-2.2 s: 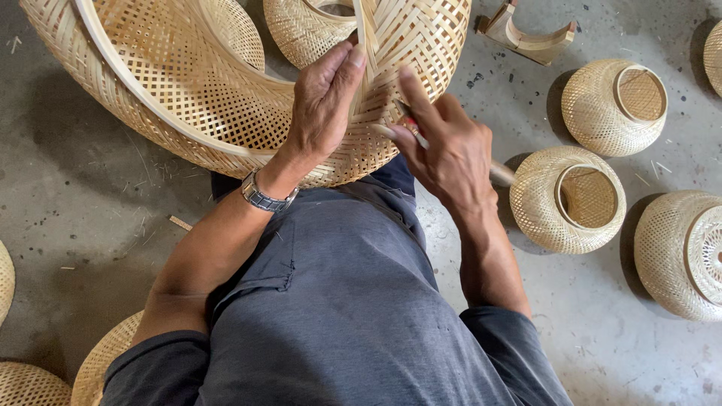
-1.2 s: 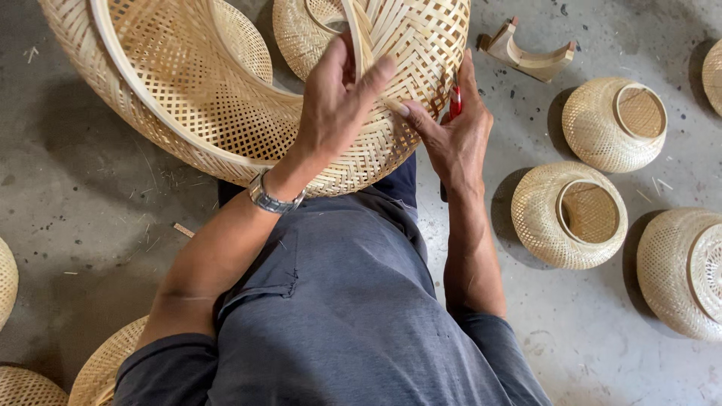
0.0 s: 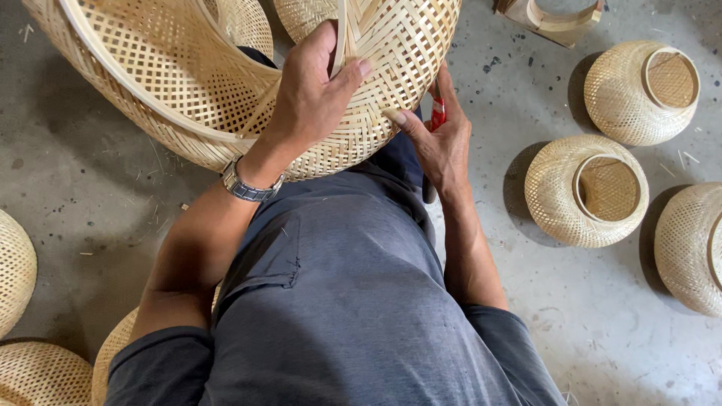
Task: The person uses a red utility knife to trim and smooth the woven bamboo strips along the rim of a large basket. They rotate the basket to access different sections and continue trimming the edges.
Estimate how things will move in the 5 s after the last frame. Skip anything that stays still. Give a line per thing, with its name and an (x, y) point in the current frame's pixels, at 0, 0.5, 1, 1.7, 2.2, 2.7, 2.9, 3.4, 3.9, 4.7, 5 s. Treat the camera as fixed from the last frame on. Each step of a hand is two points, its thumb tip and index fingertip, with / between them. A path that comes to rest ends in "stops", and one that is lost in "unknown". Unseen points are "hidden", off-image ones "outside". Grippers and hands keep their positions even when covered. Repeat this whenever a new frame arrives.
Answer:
large woven bamboo basket: (248, 77) (246, 77) (245, 80) (230, 70) (225, 73) (223, 73) (222, 73) (218, 59) (218, 48) (213, 66) (189, 63)
red utility knife with long dark handle: (435, 122) (418, 131) (398, 124) (409, 118) (418, 113) (465, 91) (435, 111) (450, 110) (449, 103) (446, 93) (400, 128)
left hand: (369, 59)/(362, 56) (365, 68)/(358, 65) (368, 75)/(360, 66) (349, 67)/(341, 46) (343, 71)/(338, 46) (341, 69)/(336, 54) (341, 67)/(334, 50) (340, 62)/(329, 65) (343, 61)/(341, 44) (327, 51)/(320, 36) (333, 53)/(324, 42)
right hand: (389, 110)/(442, 56) (393, 98)/(400, 85) (383, 114)/(399, 88) (420, 112)/(436, 67) (390, 101)/(405, 49) (445, 78)/(468, 35) (407, 101)/(437, 46) (402, 94)/(394, 44) (385, 114)/(372, 78) (398, 89)/(414, 7) (387, 93)/(421, 20)

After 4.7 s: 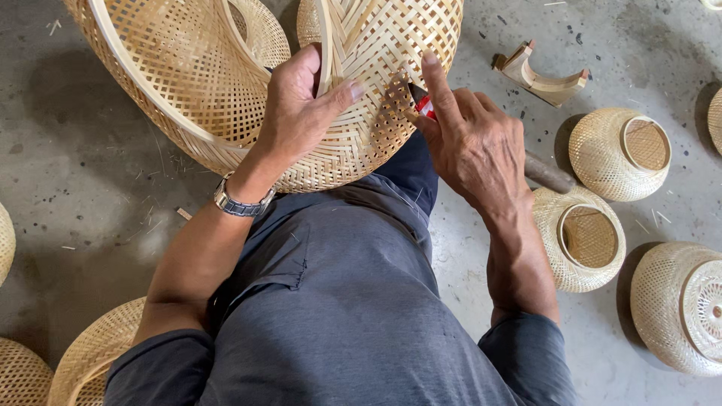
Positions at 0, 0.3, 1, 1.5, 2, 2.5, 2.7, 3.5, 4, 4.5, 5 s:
large woven bamboo basket: (262, 85) (243, 79) (232, 77) (220, 81) (200, 82) (216, 84) (222, 80) (237, 76) stops
red utility knife with long dark handle: (457, 130) (414, 156) (408, 149) (403, 149) (448, 108) (416, 126) (413, 124) (435, 109) (443, 114) (426, 114) (405, 110)
left hand: (361, 84)/(355, 73) (366, 86)/(357, 77) (366, 85)/(355, 70) (357, 74)/(346, 60) (330, 60)/(321, 41) (344, 77)/(341, 45) (349, 74)/(351, 61) (362, 82)/(364, 68) stops
right hand: (414, 123)/(437, 59) (407, 124)/(439, 70) (400, 104)/(430, 49) (411, 87)/(424, 53) (439, 101)/(450, 78) (397, 124)/(413, 92) (395, 126)/(409, 96) (398, 111)/(412, 58) (398, 115)/(410, 63) (385, 116)/(398, 69) (379, 117)/(388, 76)

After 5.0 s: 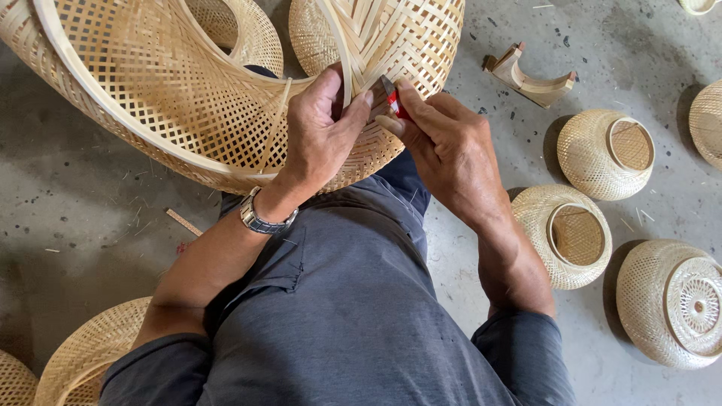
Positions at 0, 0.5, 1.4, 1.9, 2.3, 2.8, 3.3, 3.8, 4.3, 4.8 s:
large woven bamboo basket: (240, 83) (239, 85) (240, 82) (237, 81) (237, 78) (242, 78) (243, 75) (239, 73) (251, 76) (263, 81)
red utility knife with long dark handle: (412, 118) (408, 127) (400, 127) (406, 129) (427, 126) (434, 115) (425, 117) (428, 129) (430, 120) (430, 131)
left hand: (369, 93)/(371, 74) (362, 92)/(365, 91) (363, 87)/(370, 85) (364, 86)/(365, 96) (366, 86)/(372, 75) (372, 89)/(372, 91) (371, 91)/(374, 84) (367, 82)/(366, 91) (373, 95)/(382, 81) (375, 83)/(379, 83)
right hand: (386, 125)/(396, 84) (384, 124)/(398, 77) (381, 131)/(389, 89) (403, 117)/(395, 93) (398, 126)/(406, 90) (397, 121)/(394, 79) (399, 116)/(398, 84) (397, 133)/(421, 78) (395, 120)/(391, 84) (392, 128)/(403, 92)

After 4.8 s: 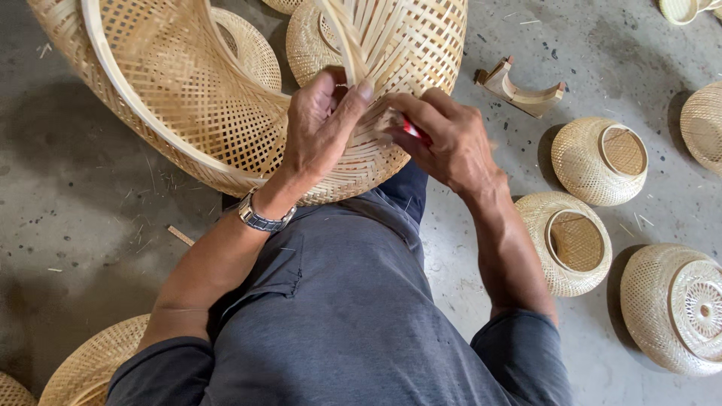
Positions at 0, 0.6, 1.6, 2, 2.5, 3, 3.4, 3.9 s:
large woven bamboo basket: (257, 92) (307, 89) (318, 95) (316, 96) (314, 96) (313, 99) (315, 103) (315, 106)
red utility knife with long dark handle: (420, 133) (431, 158) hidden hidden (429, 168) (424, 164) (418, 150) (422, 145)
left hand: (365, 89)/(368, 90) (382, 93)/(383, 86) (391, 112)/(391, 96) (384, 123)/(387, 104) (377, 121)/(383, 114) (378, 114)/(378, 117) (382, 113)/(370, 120) (382, 113)/(375, 117)
right hand: (384, 133)/(391, 97) (401, 147)/(440, 115) (427, 160)/(433, 138) (428, 160)/(427, 138) (419, 163)/(427, 153) (410, 164)/(421, 142) (403, 153)/(416, 124) (408, 147)/(415, 115)

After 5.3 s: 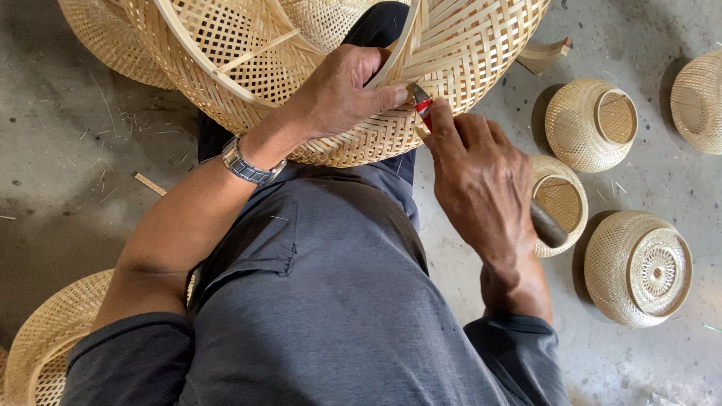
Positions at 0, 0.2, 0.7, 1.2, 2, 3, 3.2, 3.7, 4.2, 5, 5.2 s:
red utility knife with long dark handle: (457, 144) (464, 144) (449, 160) (443, 162) (445, 146) (450, 166) (445, 163) (454, 147) (464, 140) (537, 122) (558, 97)
left hand: (408, 94)/(409, 90) (408, 94)/(407, 91) (407, 92)/(384, 100) (407, 90)/(395, 94) (403, 87)/(372, 97) (405, 91)/(378, 100) (404, 91)/(378, 99) (399, 81)/(391, 86) (404, 86)/(408, 72) (412, 90)/(390, 88) (415, 94)/(384, 95)
right hand: (434, 135)/(440, 101) (441, 138)/(445, 113) (423, 150)/(433, 112) (408, 155)/(428, 107) (432, 134)/(435, 144) (428, 132)/(435, 139) (425, 133)/(434, 139) (441, 137)/(453, 114) (429, 136)/(447, 98) (462, 118)/(474, 99) (460, 90)/(477, 97)

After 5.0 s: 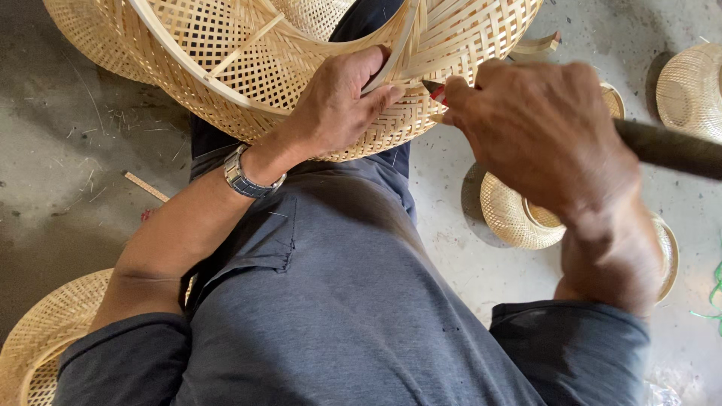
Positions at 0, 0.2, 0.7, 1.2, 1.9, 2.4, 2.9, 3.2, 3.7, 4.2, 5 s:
large woven bamboo basket: (316, 63) (320, 57) (311, 55) (308, 52) (309, 51) (308, 55) (309, 49) (302, 49) (303, 53) (311, 51) (315, 38)
red utility knife with long dark handle: (530, 116) (550, 91) (468, 121) (442, 111) (442, 104) (440, 104) (439, 104) (446, 121) (437, 128) (450, 139) (463, 121)
left hand: (406, 88)/(383, 87) (408, 92)/(377, 93) (397, 71)/(391, 65) (399, 71)/(393, 63) (398, 72)/(396, 65) (400, 68)/(406, 56) (398, 66)/(409, 49) (396, 51)/(385, 69) (388, 58)/(372, 69) (402, 73)/(406, 49) (410, 70)/(400, 63)
right hand: (456, 114)/(467, 95) (454, 86)/(471, 93) (422, 118)/(434, 71) (417, 114)/(433, 68) (425, 111)/(430, 81) (421, 112)/(428, 79) (418, 112)/(430, 79) (423, 125)/(441, 87) (414, 125)/(436, 90) (420, 108)/(444, 91) (409, 109)/(501, 59)

